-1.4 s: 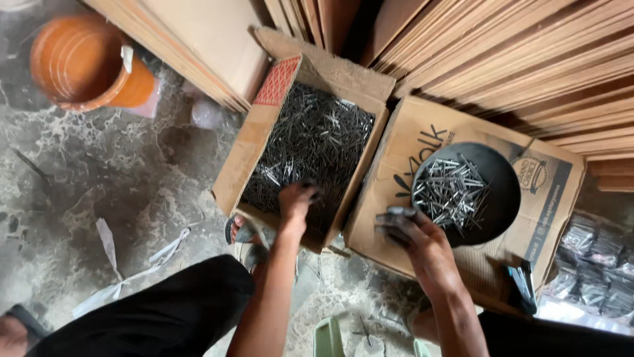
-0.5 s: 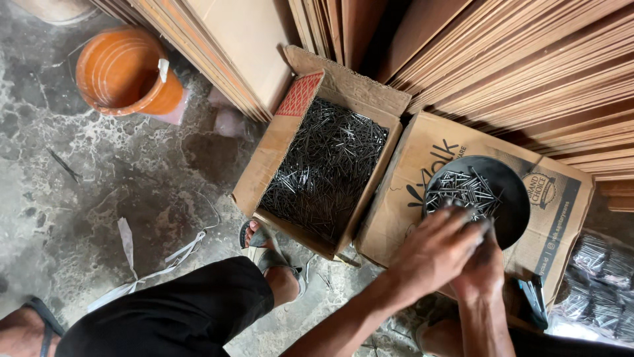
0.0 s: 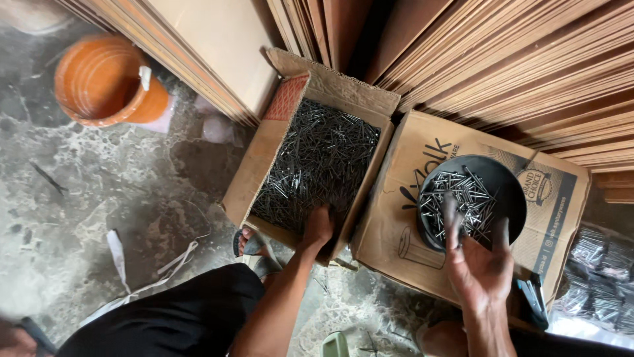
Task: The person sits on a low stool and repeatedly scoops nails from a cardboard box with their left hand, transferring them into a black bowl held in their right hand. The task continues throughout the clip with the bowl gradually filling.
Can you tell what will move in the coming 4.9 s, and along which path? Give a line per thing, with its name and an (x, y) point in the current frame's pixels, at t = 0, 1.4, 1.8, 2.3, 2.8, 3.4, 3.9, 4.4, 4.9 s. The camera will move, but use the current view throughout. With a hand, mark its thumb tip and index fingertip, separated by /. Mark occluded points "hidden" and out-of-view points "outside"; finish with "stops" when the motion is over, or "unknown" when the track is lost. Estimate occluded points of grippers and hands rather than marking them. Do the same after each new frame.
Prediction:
handful of nails: hidden (327, 196) (311, 207) (394, 205) (420, 205) hidden hidden hidden hidden
left hand: (329, 216)/(331, 211) (334, 199)/(337, 195) (316, 212)/(321, 211) (396, 212)/(395, 201) (422, 214)/(420, 205) (338, 187)/(339, 181) (334, 206)/(319, 200) (326, 212)/(321, 212) (348, 202)/(347, 194)
right hand: (504, 218)/(448, 198) (427, 229)/(412, 220) (407, 236)/(396, 231) (420, 230)/(406, 213) (472, 219)/(454, 221) (468, 218)/(450, 226) (431, 236)/(416, 230) (424, 239)/(413, 232) (416, 236)/(410, 229)

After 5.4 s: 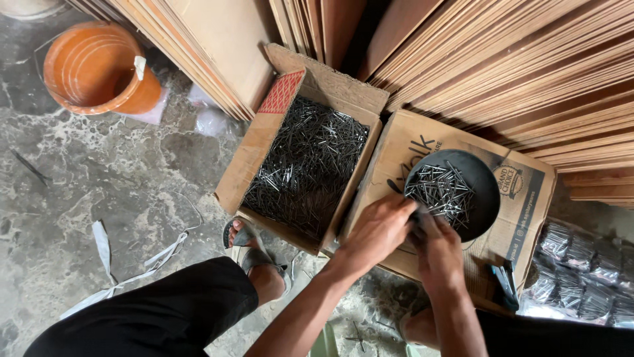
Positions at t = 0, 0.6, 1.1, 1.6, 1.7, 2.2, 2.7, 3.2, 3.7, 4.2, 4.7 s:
handful of nails: hidden hidden hidden hidden hidden hidden (310, 188) (421, 203) (442, 205) (450, 213) hidden
left hand: (407, 222)/(416, 204) (304, 216)/(300, 205) (303, 208)/(308, 204) (309, 203)/(304, 191) (316, 212)/(309, 209) (317, 210)/(316, 213) (315, 193)/(320, 191) (422, 205)/(430, 199) (429, 210)/(444, 197) (444, 227)/(455, 206) (318, 205)/(324, 204)
right hand: (421, 212)/(413, 206) (441, 203)/(428, 200) (414, 217)/(406, 209) (416, 215)/(407, 208) (414, 216)/(406, 209) (413, 215)/(406, 208) (414, 218)/(408, 212) (439, 209)/(420, 203) (460, 209)/(435, 204) (469, 205)/(441, 200) (463, 204)/(438, 196)

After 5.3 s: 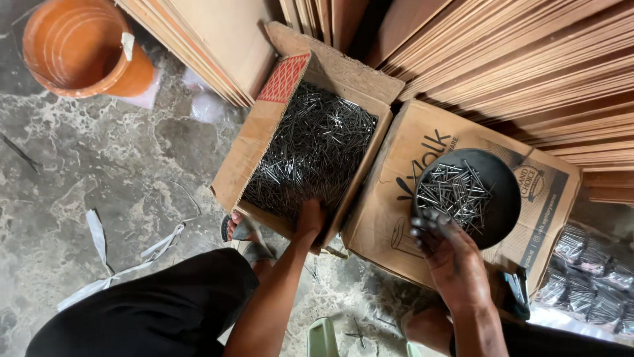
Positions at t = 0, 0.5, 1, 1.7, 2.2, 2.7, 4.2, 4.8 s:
handful of nails: hidden (305, 194) (441, 220) hidden hidden hidden hidden hidden
left hand: (321, 211)/(329, 206) (307, 203)/(314, 204) (426, 219)/(438, 216) (325, 166)/(329, 150) (322, 201)/(327, 196) (317, 205)/(320, 210) (430, 206)/(418, 205) (309, 202)/(302, 193)
right hand: (441, 221)/(427, 213) (438, 230)/(429, 222) (467, 224)/(424, 225) (479, 219)/(440, 210) (435, 227)/(422, 220) (431, 228)/(416, 217) (470, 219)/(450, 213) (486, 221)/(450, 205)

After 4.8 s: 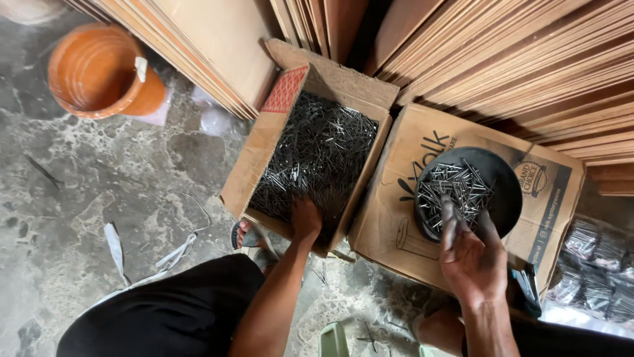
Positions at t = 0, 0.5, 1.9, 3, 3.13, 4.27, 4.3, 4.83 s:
handful of nails: hidden hidden (424, 186) (456, 215) (455, 213) (462, 213) (464, 215) hidden
left hand: (315, 208)/(308, 199) (315, 215)/(321, 211) (434, 192)/(430, 184) (453, 238)/(456, 212) (456, 234)/(458, 208) (461, 220)/(468, 207) (463, 225)/(470, 213) (331, 184)/(331, 179)
right hand: (483, 214)/(448, 201) (442, 221)/(429, 210) (453, 218)/(452, 215) (467, 220)/(464, 217) (472, 219)/(470, 218) (483, 218)/(472, 210) (479, 219)/(467, 211) (471, 218)/(456, 209)

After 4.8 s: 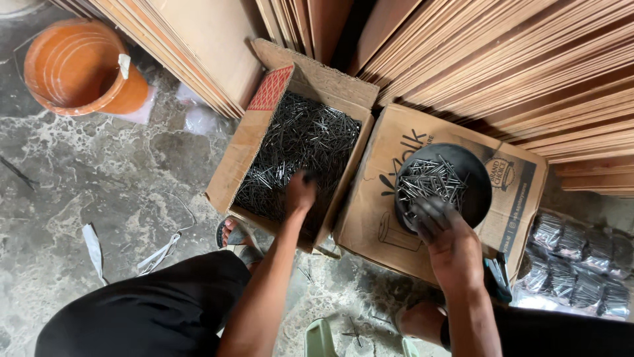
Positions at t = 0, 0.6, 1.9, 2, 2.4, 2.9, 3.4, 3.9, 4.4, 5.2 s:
handful of nails: hidden hidden hidden hidden hidden hidden (312, 181) (317, 179) (424, 210) (431, 193)
left hand: (315, 180)/(316, 175) (302, 209)/(307, 208) (415, 191)/(422, 174) (377, 164)/(376, 160) (319, 192)/(319, 183) (325, 184)/(330, 171) (316, 182)/(320, 178) (320, 177)/(318, 171) (423, 214)/(431, 202) (430, 198)/(431, 185)
right hand: (445, 206)/(432, 199) (391, 215)/(383, 210) (466, 205)/(438, 199) (469, 206)/(428, 195) (468, 202)/(422, 188) (436, 204)/(414, 200) (417, 210)/(403, 203) (398, 219)/(391, 214) (434, 212)/(429, 204) (438, 213)/(439, 204)

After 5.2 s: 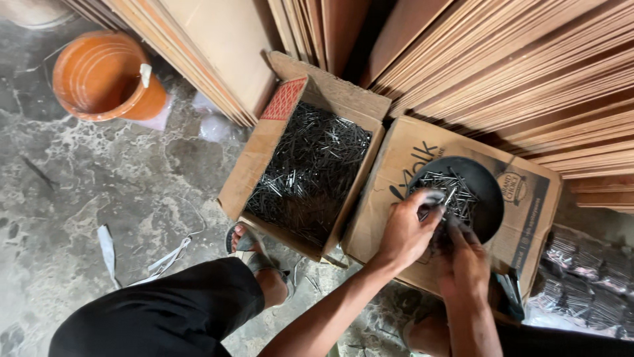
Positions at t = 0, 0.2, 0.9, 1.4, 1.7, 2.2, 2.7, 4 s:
handful of nails: hidden hidden hidden hidden hidden (307, 184) (430, 226) hidden
left hand: (444, 208)/(444, 195) (447, 214)/(453, 201) (465, 237)/(493, 221) (316, 180)/(321, 167) (315, 171)/(317, 182) (315, 185)/(313, 180) (415, 248)/(430, 235) (329, 176)/(324, 176)
right hand: (450, 223)/(451, 215) (467, 218)/(445, 211) (479, 222)/(472, 214) (397, 228)/(385, 226) (393, 231)/(384, 227) (392, 231)/(385, 226) (440, 221)/(428, 213) (406, 229)/(397, 221)

